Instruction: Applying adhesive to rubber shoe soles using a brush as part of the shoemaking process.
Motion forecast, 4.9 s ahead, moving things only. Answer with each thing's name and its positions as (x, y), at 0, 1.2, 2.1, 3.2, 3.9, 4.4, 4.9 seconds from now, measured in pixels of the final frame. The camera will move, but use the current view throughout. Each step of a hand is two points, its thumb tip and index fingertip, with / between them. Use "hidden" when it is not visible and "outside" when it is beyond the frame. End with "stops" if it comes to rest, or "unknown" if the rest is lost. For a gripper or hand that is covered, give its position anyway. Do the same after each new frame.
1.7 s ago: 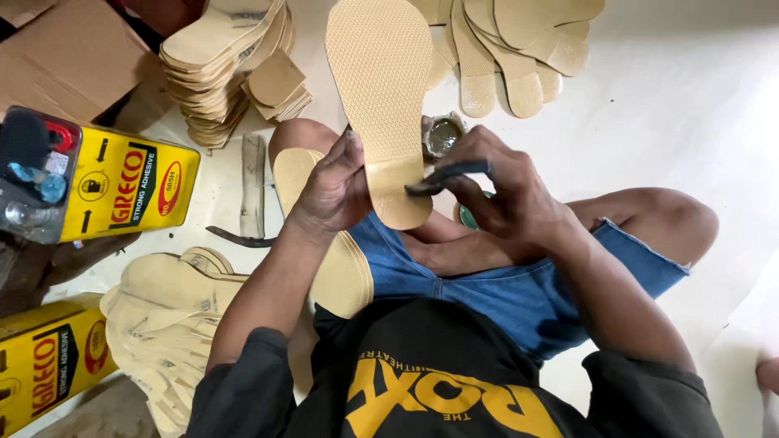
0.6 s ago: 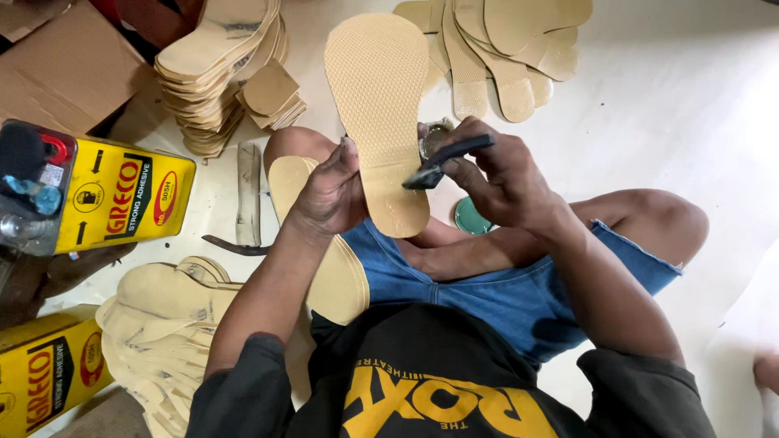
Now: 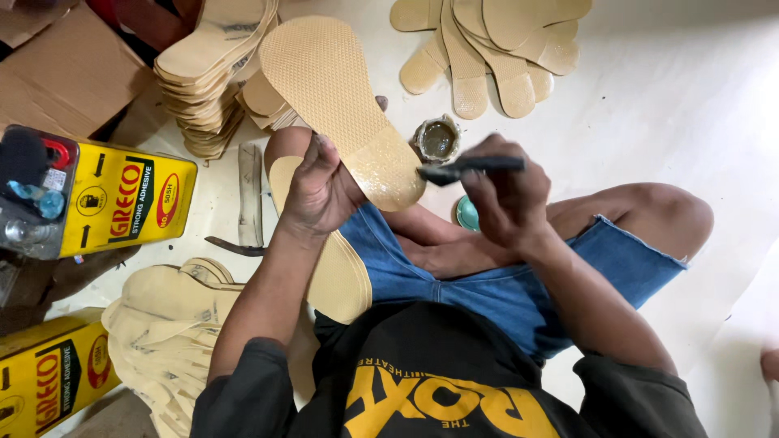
black glue brush: (470, 167) (444, 195) (455, 153) (450, 166) (460, 186) (442, 198) (544, 124)
tan rubber shoe sole: (337, 113) (304, 145) (320, 140) (345, 133) (343, 134) (327, 123) outside
left hand: (331, 137)/(343, 98) (364, 168)/(319, 125) (347, 165)/(323, 128) (371, 182)/(355, 128) (332, 158)/(338, 115) (343, 150)/(329, 132) outside
right hand: (469, 171)/(463, 162) (442, 191)/(440, 190) (453, 156)/(458, 159) (453, 165)/(449, 160) (452, 187)/(451, 181) (436, 198)/(436, 195) (545, 125)/(544, 135)

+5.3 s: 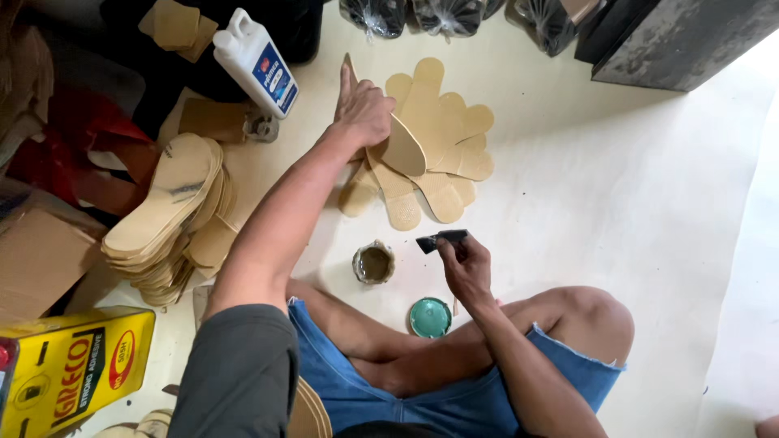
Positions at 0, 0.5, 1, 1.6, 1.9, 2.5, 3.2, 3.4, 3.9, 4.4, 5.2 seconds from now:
black glue brush: (442, 240) (435, 244) (434, 246) (439, 235) (433, 238) (426, 245) (421, 248) (393, 263) (359, 262) (384, 256) (359, 310)
tan rubber shoe sole: (392, 136) (409, 124) (403, 121) (399, 133) stops
tan rubber shoe sole: (304, 414) (304, 414) (304, 414) (304, 414) (304, 414) (304, 414) (240, 413) outside (236, 364) (203, 379) (229, 309)
left hand: (379, 112)/(379, 128) (417, 90)/(420, 84) (440, 143)/(415, 107) (398, 170)/(389, 142) (260, 283)/(239, 256) (253, 348)/(198, 314) (227, 370)/(219, 357) (178, 404)/(186, 400) (232, 424)/(222, 380) (210, 399)/(221, 361) (274, 328)/(241, 274)
right hand: (442, 240)/(445, 253) (433, 244)/(432, 242) (432, 246)/(431, 247) (439, 236)/(440, 236) (434, 237)/(436, 233) (426, 247)/(429, 238) (423, 250)/(421, 245) (393, 263)/(392, 258) (361, 260)/(355, 256) (384, 258)/(381, 255) (357, 312)/(353, 304)

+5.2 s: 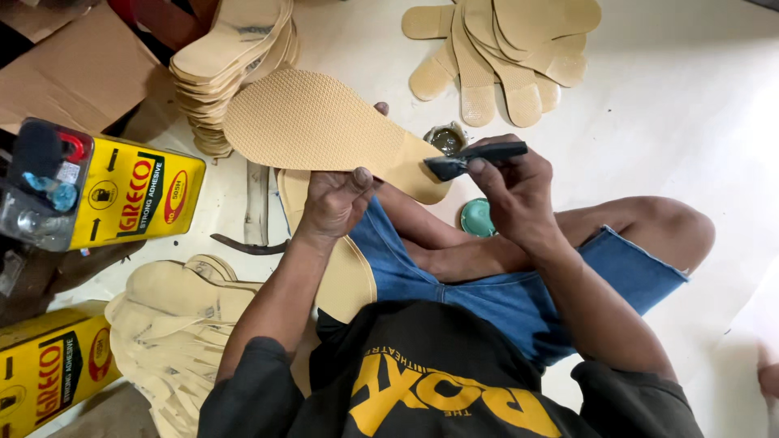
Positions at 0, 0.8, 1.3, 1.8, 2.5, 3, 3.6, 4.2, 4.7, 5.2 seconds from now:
black glue brush: (475, 157) (467, 174) (475, 180) (493, 175) (489, 166) (462, 202) (452, 213) (464, 200) (499, 165) (483, 188)
tan rubber shoe sole: (335, 134) (349, 146) (350, 150) (348, 148) (355, 151) (351, 149) (357, 150) stops
left hand: (371, 169)/(343, 107) (396, 203)/(367, 128) (408, 213)/(392, 133) (392, 201)/(382, 132) (401, 208)/(393, 137) (400, 199)/(398, 150) (405, 194)/(406, 149) (406, 206)/(401, 150) (393, 212)/(390, 155) (398, 208)/(391, 145)
right hand: (474, 158)/(468, 151) (465, 176)/(458, 166) (476, 180)/(467, 168) (488, 172)/(485, 169) (484, 163)/(480, 162) (458, 198)/(454, 192) (449, 217)/(444, 206) (461, 196)/(458, 190) (498, 165)/(496, 160) (475, 184)/(479, 177)

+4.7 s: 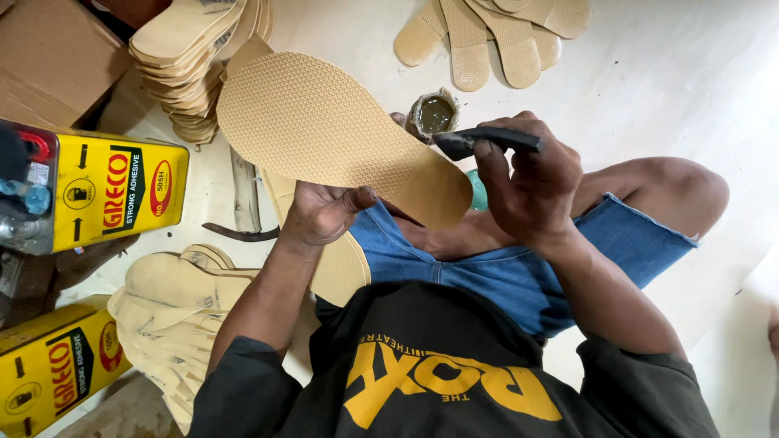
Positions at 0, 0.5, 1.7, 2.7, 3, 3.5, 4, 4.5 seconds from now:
black glue brush: (484, 139) (466, 167) (484, 135) (432, 226) (437, 191) (477, 174) (453, 173) (456, 166)
tan rubber shoe sole: (341, 136) (335, 133) (345, 127) (359, 119) (365, 115) (360, 110) (353, 100) (336, 94)
left hand: (377, 195)/(367, 133) (381, 191)/(366, 122) (370, 170)/(351, 103) (362, 135)/(371, 155) (357, 130)/(372, 118) (334, 118)/(373, 99) (327, 111)/(389, 94) (325, 111)/(371, 79)
right hand: (484, 138)/(480, 133) (459, 162)/(461, 155) (487, 134)/(475, 135) (442, 229)/(416, 220) (440, 189)/(422, 184) (480, 162)/(462, 165) (455, 174)/(449, 164) (455, 171)/(450, 163)

